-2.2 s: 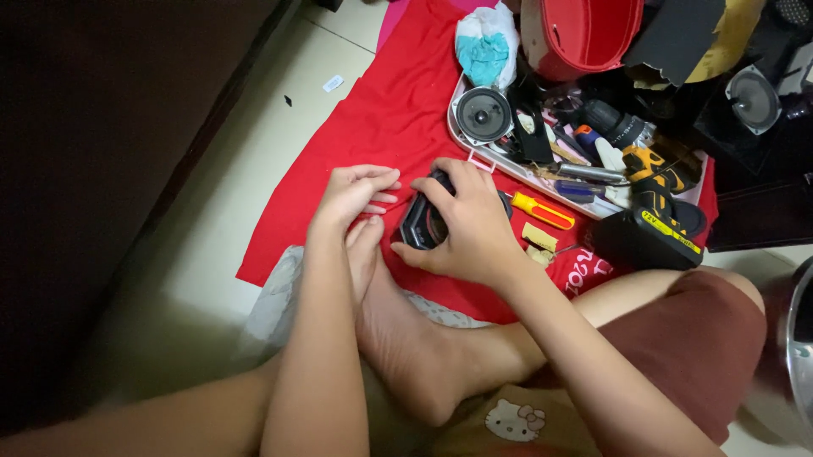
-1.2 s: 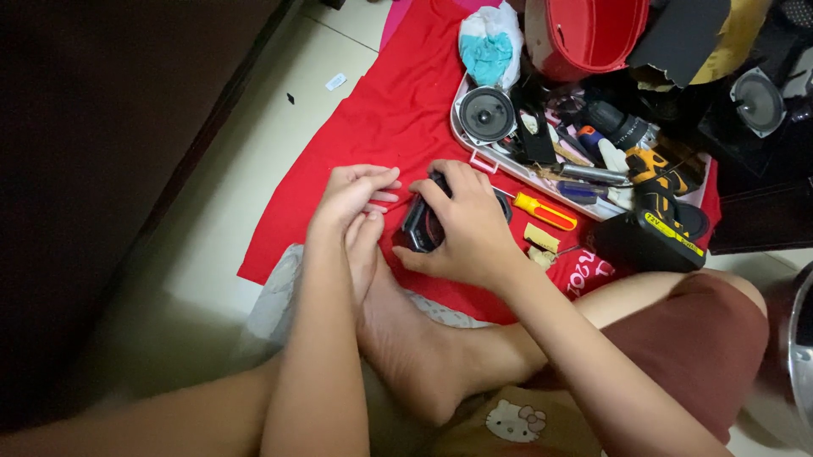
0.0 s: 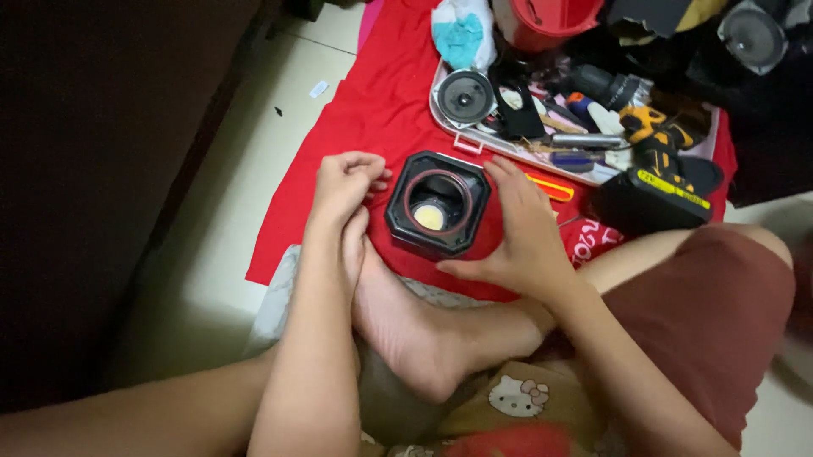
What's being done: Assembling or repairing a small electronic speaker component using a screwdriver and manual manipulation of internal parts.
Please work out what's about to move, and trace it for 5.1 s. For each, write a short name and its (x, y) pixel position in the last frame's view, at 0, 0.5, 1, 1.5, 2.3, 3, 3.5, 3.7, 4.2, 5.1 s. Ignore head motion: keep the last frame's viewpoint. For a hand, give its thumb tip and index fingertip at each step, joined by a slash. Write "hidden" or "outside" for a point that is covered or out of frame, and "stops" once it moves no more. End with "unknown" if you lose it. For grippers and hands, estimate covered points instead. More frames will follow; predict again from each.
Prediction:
black octagonal speaker housing with red ring: (438, 203) (465, 205) stops
left hand: (377, 167)/(384, 165) (432, 164)/(436, 165) (439, 168)/(436, 155) (435, 172)/(431, 153) (432, 173)/(428, 154) (432, 175)/(428, 155) (432, 175)/(428, 156) (432, 176)/(429, 156) (432, 170)/(428, 155) (439, 173)/(431, 155)
right hand: (445, 266)/(484, 162) (464, 268)/(505, 180) (467, 267)/(506, 176) (463, 269)/(504, 175) (462, 265)/(500, 176) (461, 268)/(499, 178) (462, 266)/(500, 178) (461, 273)/(503, 176) (470, 277)/(505, 175) (468, 264)/(506, 172)

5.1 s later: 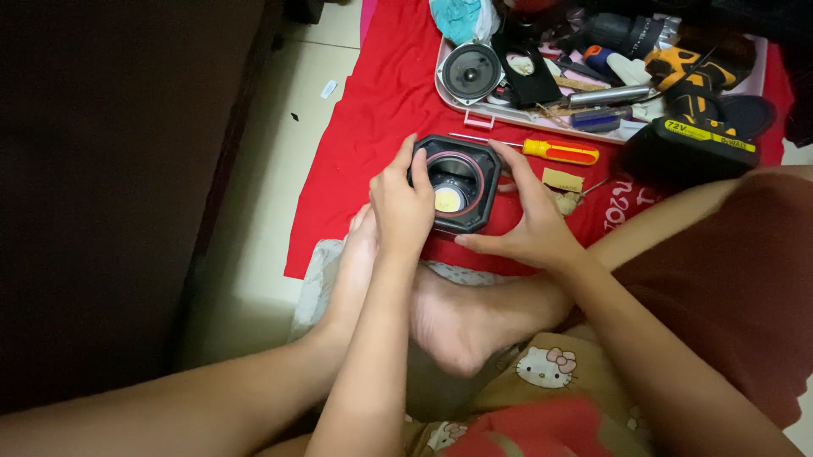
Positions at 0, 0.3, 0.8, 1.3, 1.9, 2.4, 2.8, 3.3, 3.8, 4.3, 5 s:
black octagonal speaker housing with red ring: (453, 184) (454, 183) (456, 183) (453, 186) (457, 186) (442, 187) (442, 183) (420, 182) stops
left hand: (421, 154)/(414, 137) (421, 153)/(416, 137) (421, 154)/(416, 138) (420, 156)/(413, 147) (425, 153)/(418, 146) (359, 151)/(419, 138) (401, 153)/(425, 145) (409, 165)/(409, 149) stops
right hand: (460, 243)/(488, 143) (464, 245)/(488, 145) (464, 246)/(489, 146) (464, 250)/(487, 149) (466, 250)/(489, 148) (425, 242)/(420, 135) (428, 245)/(415, 137) (418, 234)/(405, 128) (421, 239)/(404, 132) (417, 239)/(411, 133) (412, 232)/(401, 126)

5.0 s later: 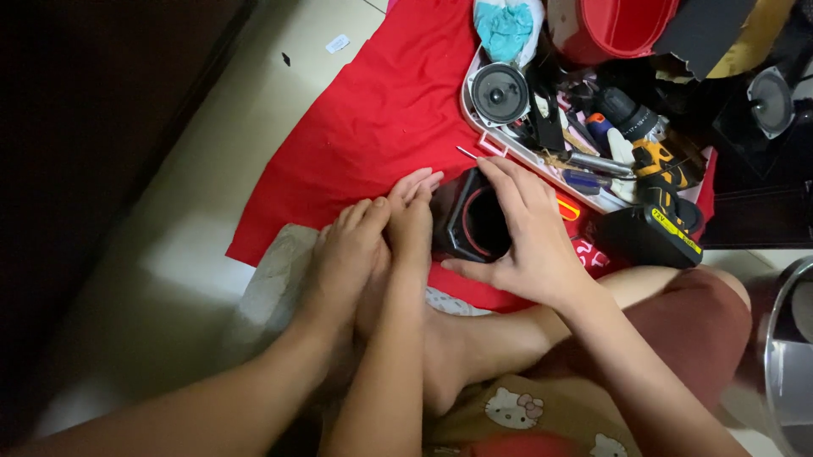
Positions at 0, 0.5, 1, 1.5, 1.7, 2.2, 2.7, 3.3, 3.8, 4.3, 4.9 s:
black octagonal speaker housing with red ring: (479, 220) (477, 221) (482, 224) (506, 242) (502, 230) (503, 233) (511, 236) (506, 235) stops
screwdriver with tan tape-wrapped handle: (558, 254) (558, 254) (558, 254) (535, 247) (534, 243) (539, 240) (599, 208) (593, 219) (587, 223) (604, 214) (593, 216)
left hand: (427, 183)/(430, 166) (427, 184)/(431, 167) (440, 170)/(443, 169) (521, 181)/(514, 162) (535, 194)/(520, 183) (535, 196)/(518, 193) (536, 197)/(523, 194) (537, 200)/(521, 198) (538, 201)/(523, 197) (527, 219)/(516, 183) (520, 202)/(522, 185)
right hand: (451, 272)/(478, 158) (441, 271)/(465, 163) (443, 272)/(472, 168) (550, 243)/(545, 238) (527, 246)/(557, 259) (549, 219)/(556, 233) (580, 205)/(610, 192) (576, 211)/(613, 200) (580, 219)/(600, 197) (615, 214)/(619, 204) (604, 202)/(599, 210)

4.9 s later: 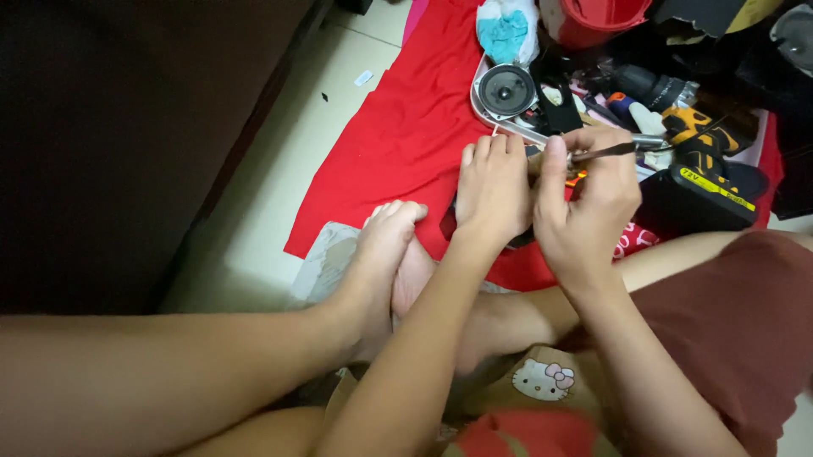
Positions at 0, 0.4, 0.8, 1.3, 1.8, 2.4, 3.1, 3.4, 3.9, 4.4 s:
screwdriver with tan tape-wrapped handle: (565, 160) (567, 173) (559, 179) (556, 159) (545, 168) (539, 172) (530, 165) (532, 182) (510, 152) (476, 106)
left hand: (520, 172)/(519, 156) (521, 187)/(519, 161) (518, 195)/(521, 167) (553, 177)/(523, 161) (540, 186)/(521, 160) (523, 194)/(520, 169) (527, 180)/(520, 160) (525, 191)/(517, 169) (529, 155)/(532, 136) (470, 110)/(448, 77)
right hand: (557, 137)/(559, 147) (546, 140)/(546, 154) (537, 134)/(546, 159) (600, 72)/(586, 151) (547, 104)/(549, 159) (545, 105)/(535, 186) (538, 93)/(526, 165) (557, 108)/(537, 173) (512, 135)/(526, 129) (470, 114)/(474, 79)

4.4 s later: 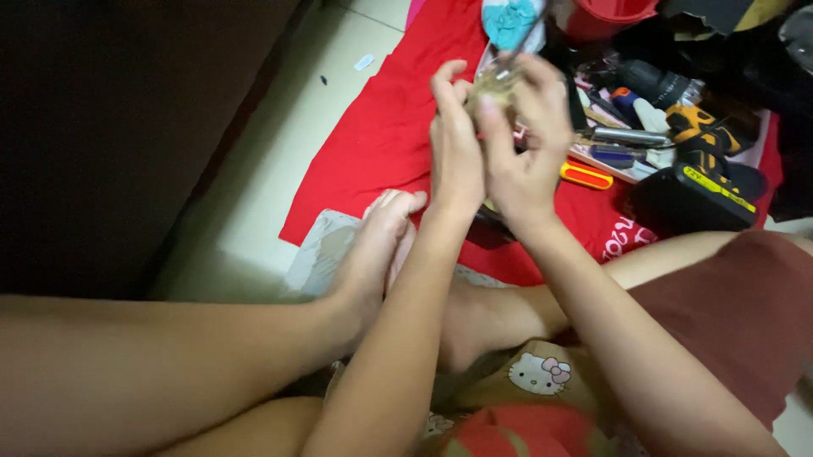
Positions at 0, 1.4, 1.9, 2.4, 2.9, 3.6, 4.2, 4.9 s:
black octagonal speaker housing with red ring: (498, 203) (510, 193) stops
screwdriver with tan tape-wrapped handle: (493, 98) (518, 140) (515, 140) (495, 139) (506, 141) (509, 141) stops
left hand: (483, 102)/(461, 67) (483, 156)/(494, 146) (479, 151)/(494, 149) (483, 148)/(494, 146) (485, 142)/(497, 147) (480, 152)/(494, 147) stops
right hand: (485, 106)/(491, 69) (496, 107)/(508, 126) (490, 112)/(497, 125) (468, 124)/(481, 131) (479, 120)/(489, 130) (480, 114)/(488, 130) (484, 111)/(492, 129) (488, 115)/(499, 115)

